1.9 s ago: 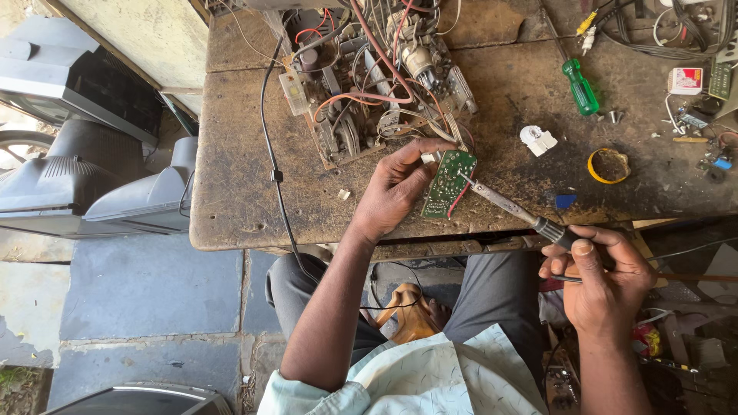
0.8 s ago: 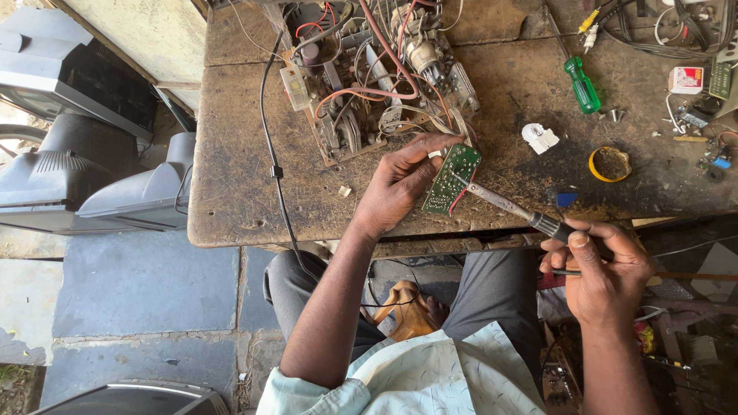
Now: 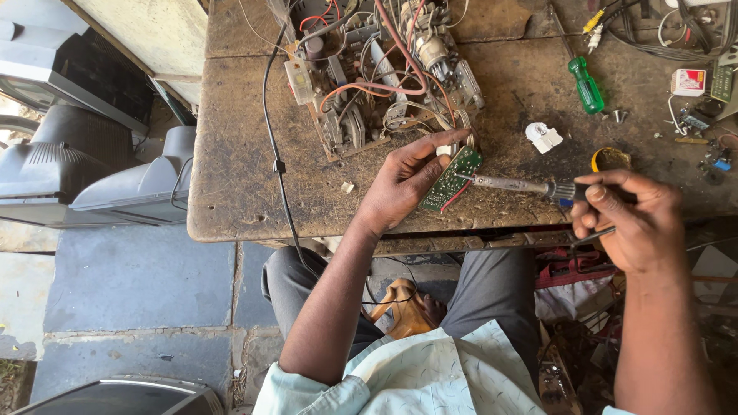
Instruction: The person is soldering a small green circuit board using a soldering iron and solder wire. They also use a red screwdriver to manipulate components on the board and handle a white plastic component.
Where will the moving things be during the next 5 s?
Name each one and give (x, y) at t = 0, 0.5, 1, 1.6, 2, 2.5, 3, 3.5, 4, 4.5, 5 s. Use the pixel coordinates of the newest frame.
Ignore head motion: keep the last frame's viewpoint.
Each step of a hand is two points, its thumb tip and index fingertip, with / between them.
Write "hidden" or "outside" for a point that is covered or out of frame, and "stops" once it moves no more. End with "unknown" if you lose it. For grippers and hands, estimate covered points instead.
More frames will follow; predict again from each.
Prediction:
soldering iron with black handle: (557, 190) (559, 184) (559, 181) (560, 182) (562, 187) (560, 190) (559, 198) (548, 223) (557, 218) stops
left hand: (449, 161)/(465, 133) (451, 164)/(465, 137) (452, 165)/(459, 136) (450, 167)/(458, 142) (455, 167)/(467, 152) (451, 167)/(464, 151) (449, 166)/(466, 154) (449, 162)/(464, 152) (450, 161)/(462, 146) (448, 163)/(459, 136) (451, 164)/(460, 132)
right hand: (593, 191)/(583, 187) (591, 184)/(583, 178) (589, 183)/(586, 172) (589, 181)/(587, 167) (594, 186)/(591, 178) (591, 191)/(588, 176) (584, 205)/(587, 189) (573, 237)/(580, 219) (587, 229)/(584, 221) (582, 226)/(576, 221) (580, 228)/(577, 220)

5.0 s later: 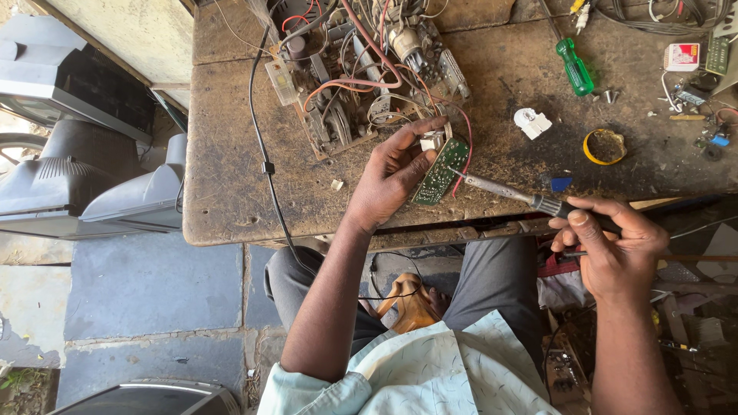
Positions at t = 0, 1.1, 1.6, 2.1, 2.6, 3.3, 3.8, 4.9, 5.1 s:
soldering iron with black handle: (545, 204) (534, 220) (535, 222) (526, 232) (509, 241) (502, 245) (499, 246) (530, 229) (539, 214)
right hand: (574, 214)/(571, 206) (550, 236)/(566, 224) (551, 238)/(568, 227) (536, 248)/(554, 236) (509, 263)/(527, 253) (499, 269)/(518, 258) (493, 272)/(512, 259) (555, 243)/(557, 236) (570, 224)/(568, 218)

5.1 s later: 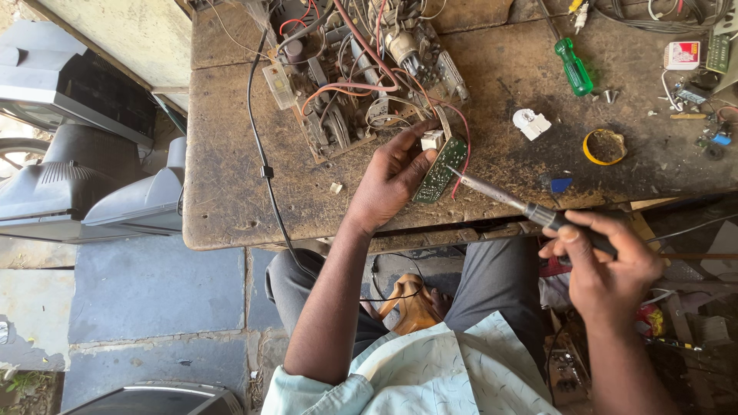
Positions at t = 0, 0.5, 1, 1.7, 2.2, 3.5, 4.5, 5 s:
soldering iron with black handle: (539, 214) (548, 194) (552, 189) (556, 155) (548, 134) (542, 132) (537, 192) (590, 215)
left hand: (434, 156)/(435, 122) (435, 155)/(435, 120) (436, 156)/(437, 122) (436, 158)/(435, 121) (434, 156)/(432, 119) (433, 155)/(431, 120) (434, 151)/(425, 110) (431, 154)/(426, 114)
right hand: (570, 225)/(568, 218) (581, 200)/(578, 196) (587, 193)/(582, 191) (591, 151)/(586, 142) (579, 124)/(576, 118) (571, 123)/(571, 108) (564, 200)/(570, 180) (628, 227)/(630, 223)

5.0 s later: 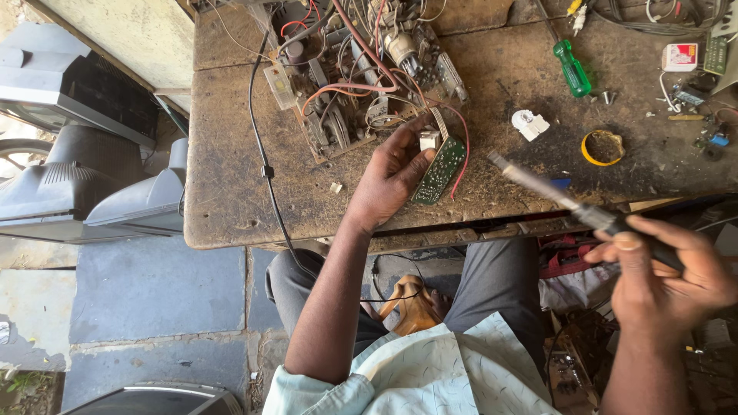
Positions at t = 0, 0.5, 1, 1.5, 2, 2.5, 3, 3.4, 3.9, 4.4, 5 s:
small green circuit board: (441, 171) (440, 172) (441, 171) (439, 173) (440, 172) (441, 172) (442, 174) (428, 171) (405, 174) stops
soldering iron with black handle: (590, 216) (526, 224) (522, 223) (510, 230) (508, 232) (510, 233) (507, 237) (556, 244) (629, 236) outside outside
white plastic socket: (429, 141) (429, 142) (430, 141) (430, 142) (430, 141) (431, 141) (429, 143) (407, 128) (378, 130) (342, 136) (428, 229)
left hand: (432, 155)/(427, 115) (433, 153)/(438, 124) (434, 154)/(438, 124) (432, 156)/(439, 124) (433, 156)/(439, 121) (435, 157)/(439, 121) (435, 157)/(436, 123) (413, 139)/(406, 104) (370, 137)/(370, 99) (352, 144)/(339, 118) (413, 234)/(425, 206)
right hand: (628, 227)/(629, 223) (550, 237)/(560, 230) (535, 242)/(554, 232) (512, 254)/(535, 240) (510, 260)/(526, 242) (513, 256)/(530, 240) (509, 260)/(528, 242) (572, 255)/(586, 246) (644, 264)/(658, 252) outside outside

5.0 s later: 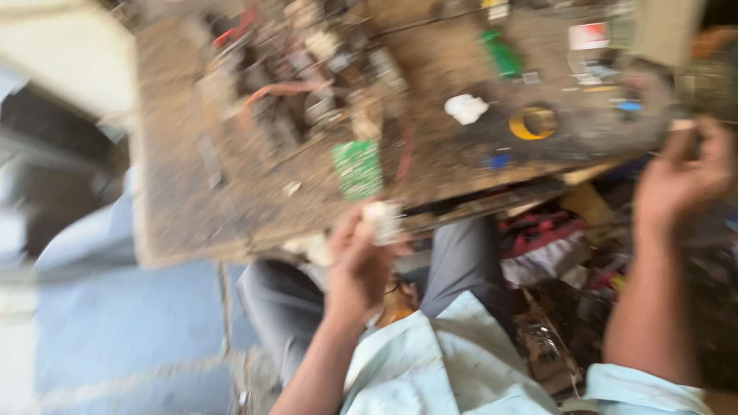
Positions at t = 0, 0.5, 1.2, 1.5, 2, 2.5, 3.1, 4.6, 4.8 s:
soldering iron with black handle: (678, 115) (631, 137) stops
white plastic socket: (383, 220) (428, 226) (445, 234) (444, 235) (443, 234) (447, 235) (448, 237) (462, 219) (508, 162)
left hand: (368, 226)/(378, 198) (402, 225)/(421, 207) (431, 251)/(427, 222) (430, 252)/(428, 225) (436, 255)/(431, 227) (441, 255)/(433, 232) (442, 257)/(434, 232) (414, 242)/(421, 228) (406, 247)/(410, 236)
right hand: (680, 137)/(685, 131) (587, 166)/(591, 150) (454, 252)/(461, 225) (451, 250)/(462, 226) (448, 252)/(463, 236) (453, 248)/(471, 233) (450, 249)/(463, 226) (478, 223)/(473, 217) (512, 175)/(525, 158)

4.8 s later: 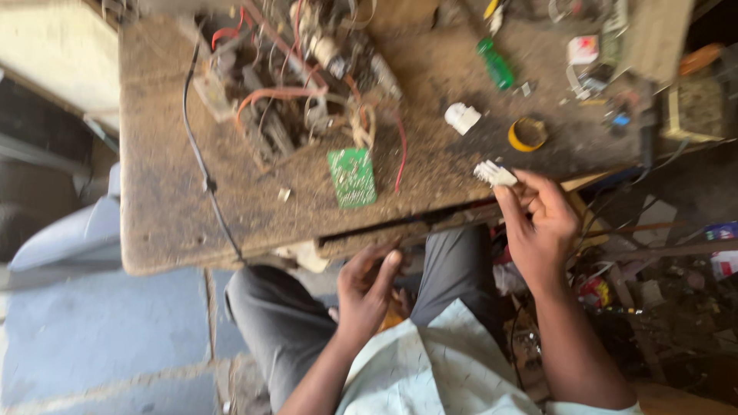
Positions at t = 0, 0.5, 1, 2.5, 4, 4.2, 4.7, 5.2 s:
small green circuit board: (352, 176) (352, 176) (352, 176) (366, 180) (353, 175) (348, 180) (335, 184) (342, 180)
white plastic socket: (495, 174) (505, 115) stops
wooden tool drawer: (417, 231) (417, 231) (417, 231) (417, 231) (440, 236) (435, 243) (431, 266) (436, 272)
left hand: (395, 257)/(399, 245) (361, 267)/(357, 247) (343, 220)/(287, 185) (348, 195)/(349, 172) (337, 176)/(343, 154) (329, 180)/(332, 162) (318, 182)/(319, 166) (324, 180)/(328, 163)
right hand: (500, 187)/(512, 170) (512, 110)/(545, 76) (518, 119)/(538, 97) (521, 127)/(535, 111) (446, 231)/(457, 223) (438, 245)/(451, 238) (454, 290)/(459, 282) (507, 247)/(509, 229)

